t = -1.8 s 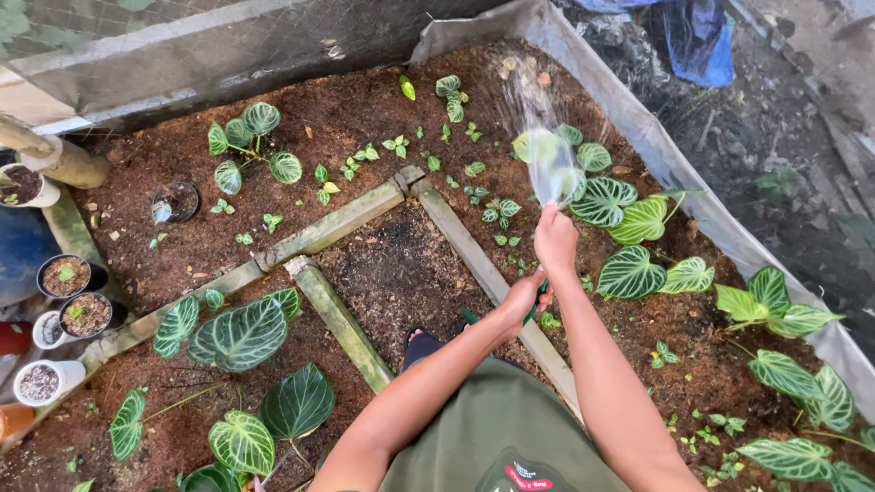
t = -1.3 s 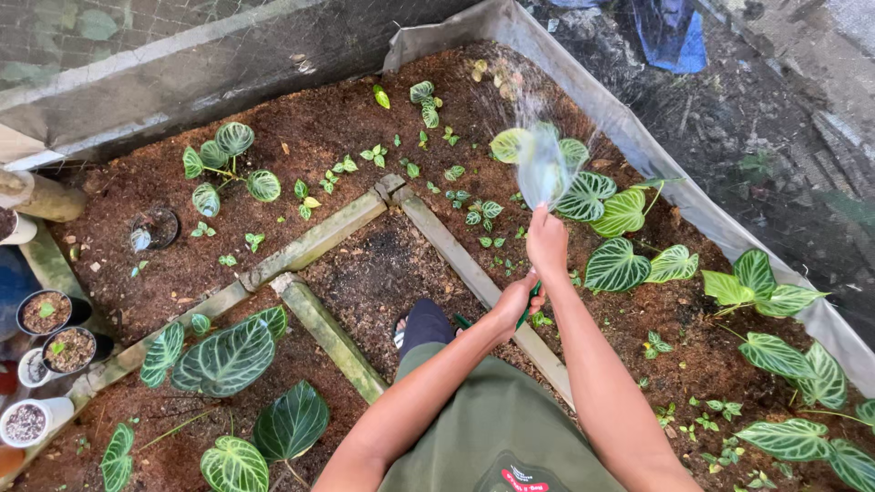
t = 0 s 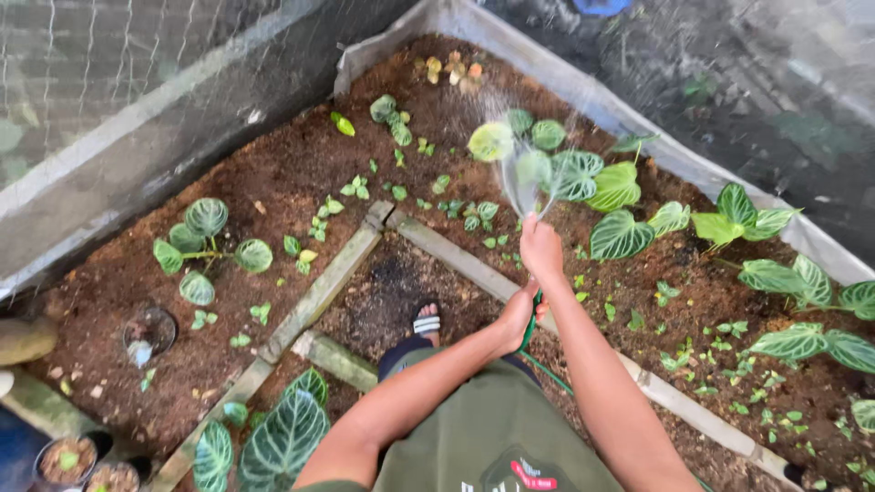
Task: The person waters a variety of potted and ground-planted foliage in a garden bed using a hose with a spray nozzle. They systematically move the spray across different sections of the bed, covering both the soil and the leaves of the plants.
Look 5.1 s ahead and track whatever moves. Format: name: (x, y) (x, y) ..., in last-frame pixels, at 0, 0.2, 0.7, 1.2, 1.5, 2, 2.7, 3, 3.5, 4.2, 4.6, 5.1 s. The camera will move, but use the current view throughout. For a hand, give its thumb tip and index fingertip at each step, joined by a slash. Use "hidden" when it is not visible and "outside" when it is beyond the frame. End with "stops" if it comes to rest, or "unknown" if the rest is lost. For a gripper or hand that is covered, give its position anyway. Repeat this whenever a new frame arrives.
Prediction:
green garden hose: (530, 323) (535, 323) (532, 320) (531, 321) (531, 322) (530, 324) (537, 331) (537, 334) (538, 339) (533, 345) stops
left hand: (535, 278)/(542, 302) (535, 278)/(544, 301) (531, 273)/(541, 293) (530, 275)/(540, 294) (529, 276)/(539, 296) (527, 273)/(538, 294) (532, 279)/(543, 301) (533, 282)/(543, 302) (533, 286)/(545, 306) (523, 296)/(536, 316) stops
right hand: (531, 215)/(525, 238) (526, 213)/(523, 237) (518, 209)/(516, 232) (519, 211)/(515, 235) (517, 211)/(513, 235) (513, 210)/(510, 234) (511, 219)/(512, 245) (511, 222)/(512, 248) (511, 227)/(513, 252) (494, 236)/(501, 265) (493, 230)/(497, 256) (498, 229)/(500, 255)

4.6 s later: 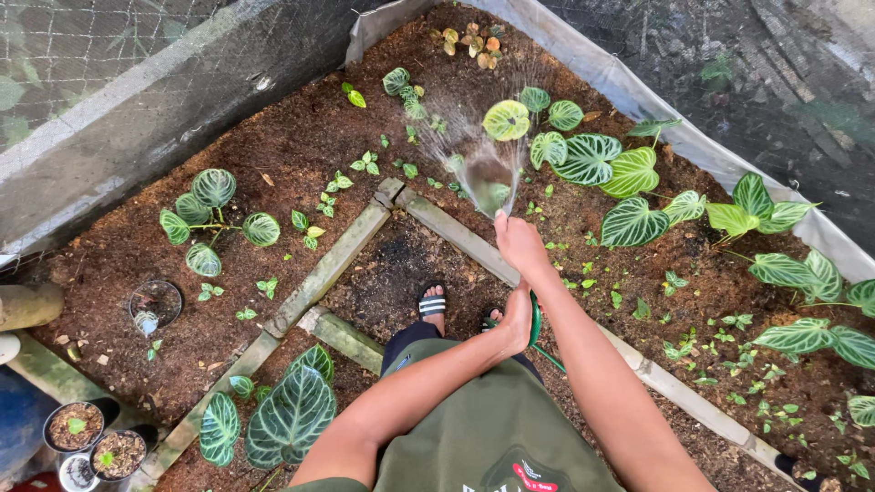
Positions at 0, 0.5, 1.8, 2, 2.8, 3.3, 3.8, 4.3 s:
green garden hose: (536, 323) (535, 322) (540, 318) (552, 330) (600, 382) (626, 394) (647, 404) (645, 410)
left hand: (526, 272)/(539, 295) (528, 270)/(540, 294) (525, 267)/(543, 270) (534, 276)/(555, 281) (576, 331)/(593, 332) (610, 349)/(629, 366) (633, 357)/(650, 377) (635, 370)/(652, 390)
right hand: (500, 211)/(503, 236) (505, 209)/(506, 235) (490, 206)/(494, 231) (497, 222)/(505, 248) (539, 279)/(545, 298) (572, 295)/(575, 312) (604, 302)/(600, 320) (624, 307)/(615, 327)

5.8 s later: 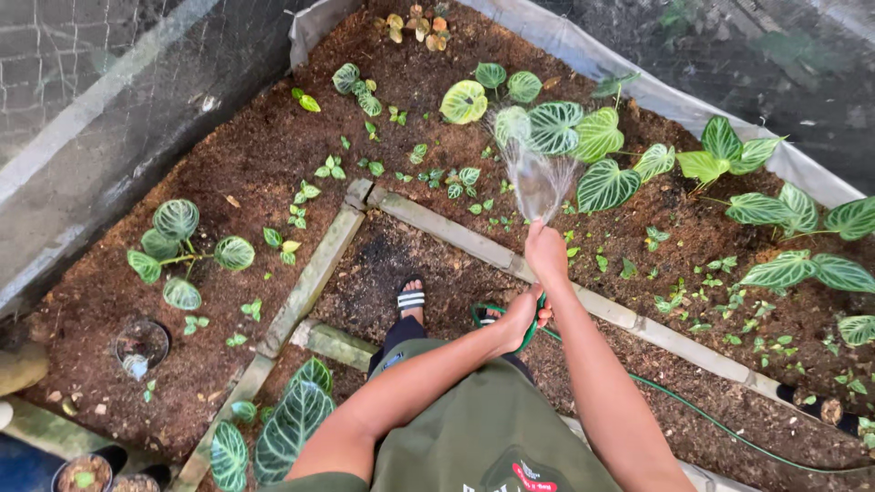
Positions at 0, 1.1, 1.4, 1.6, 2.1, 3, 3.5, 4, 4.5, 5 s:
green garden hose: (533, 323) (522, 321) (519, 323) (516, 321) (514, 301) (510, 307) (511, 313) (512, 316) (516, 328) (525, 335)
left hand: (539, 285)/(546, 305) (532, 281)/(537, 303) (529, 283)/(532, 305) (529, 275)/(531, 299) (527, 261)/(532, 281) (211, 251)/(238, 257) (170, 276)/(192, 276) (286, 245)/(299, 250) (498, 161)/(521, 168) (519, 174)/(519, 176)
right hand: (538, 218)/(533, 241) (538, 216)/(532, 239) (534, 217)/(528, 241) (533, 213)/(527, 235) (538, 193)/(529, 218) (528, 201)/(517, 221) (533, 210)/(520, 230) (538, 216)/(524, 236) (536, 227)/(522, 246) (541, 233)/(528, 255)

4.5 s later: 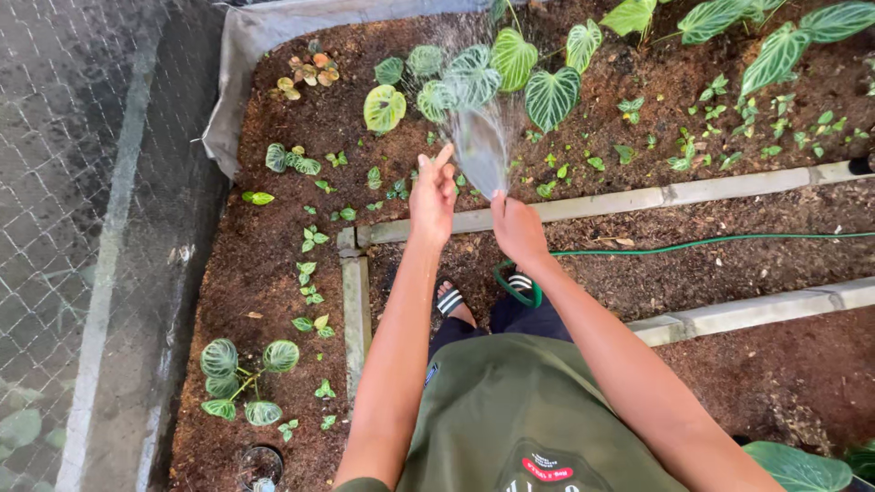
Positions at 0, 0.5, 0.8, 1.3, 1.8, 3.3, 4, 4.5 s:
green garden hose: (536, 292) (547, 295) (551, 292) (548, 292) (572, 300) (575, 312) stops
left hand: (426, 158)/(451, 150) (460, 154)/(461, 155) (467, 162)/(470, 161) (456, 176)/(459, 178) (472, 198)/(472, 192) (569, 286)/(573, 276) (570, 281)/(575, 277) (570, 287)/(577, 284)
right hand: (496, 193)/(499, 216) (502, 196)/(507, 221) (513, 189)/(515, 217) (506, 196)/(509, 224) (518, 208)/(525, 235) stops

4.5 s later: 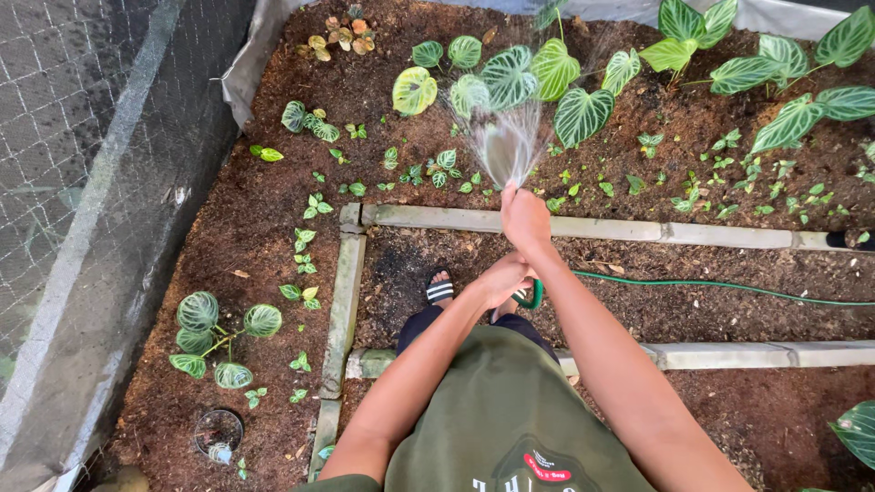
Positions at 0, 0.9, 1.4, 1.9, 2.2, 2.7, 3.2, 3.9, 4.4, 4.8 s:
green garden hose: (537, 294) (527, 335) (528, 338) (543, 338) (557, 342) (535, 332) (533, 272) (567, 356) (581, 341) (588, 309)
left hand: (542, 267)/(549, 265) (555, 304)/(554, 305) (556, 312)/(553, 307) (566, 306)/(565, 302) (569, 310)/(571, 309) (540, 299)/(540, 300) (526, 284)/(524, 283) (577, 317)/(578, 322) (605, 311)/(604, 308) (607, 282)/(608, 276)
right hand: (509, 183)/(512, 208) (543, 223)/(537, 246) (547, 225)/(542, 247) (546, 222)/(546, 245) (525, 232)/(529, 255) (472, 233)/(485, 255) (446, 231)/(461, 252) (524, 244)/(531, 260) (567, 225)/(568, 251) (576, 196)/(575, 221)

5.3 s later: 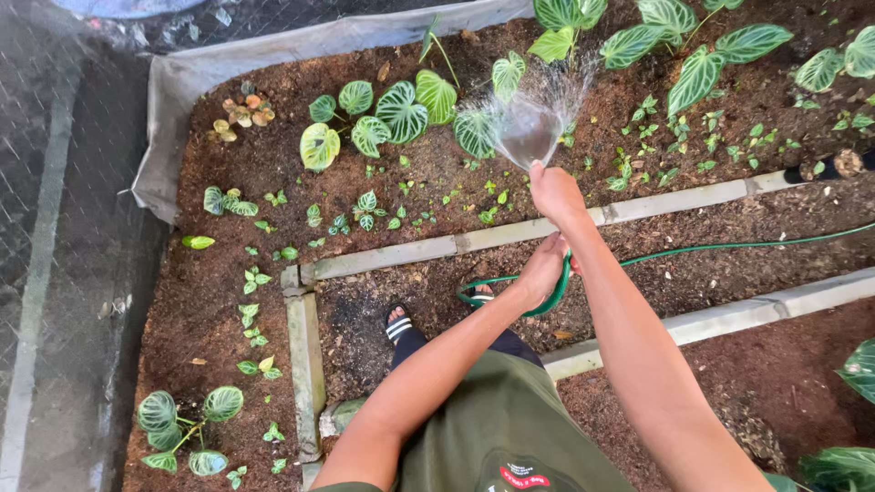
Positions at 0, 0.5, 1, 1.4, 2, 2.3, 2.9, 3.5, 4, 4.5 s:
green garden hose: (562, 284) (561, 267) (550, 263) (553, 251) (558, 226) (557, 219) (556, 217) (562, 233) (575, 240) (583, 246)
left hand: (566, 234)/(578, 249) (565, 217)/(575, 230) (558, 215)/(567, 225) (564, 206)/(573, 216) (572, 169)/(581, 185) (566, 162)/(575, 177) (567, 158)/(577, 172) (578, 160)/(587, 178) (588, 188)/(594, 207) (597, 194)/(601, 211)
right hand: (537, 161)/(540, 189) (532, 150)/(534, 176) (532, 145)/(533, 175) (545, 134)/(546, 161) (552, 97)/(549, 131) (544, 86)/(542, 119) (547, 85)/(544, 116) (568, 83)/(559, 120) (583, 110)/(570, 149) (600, 111)/(585, 145)

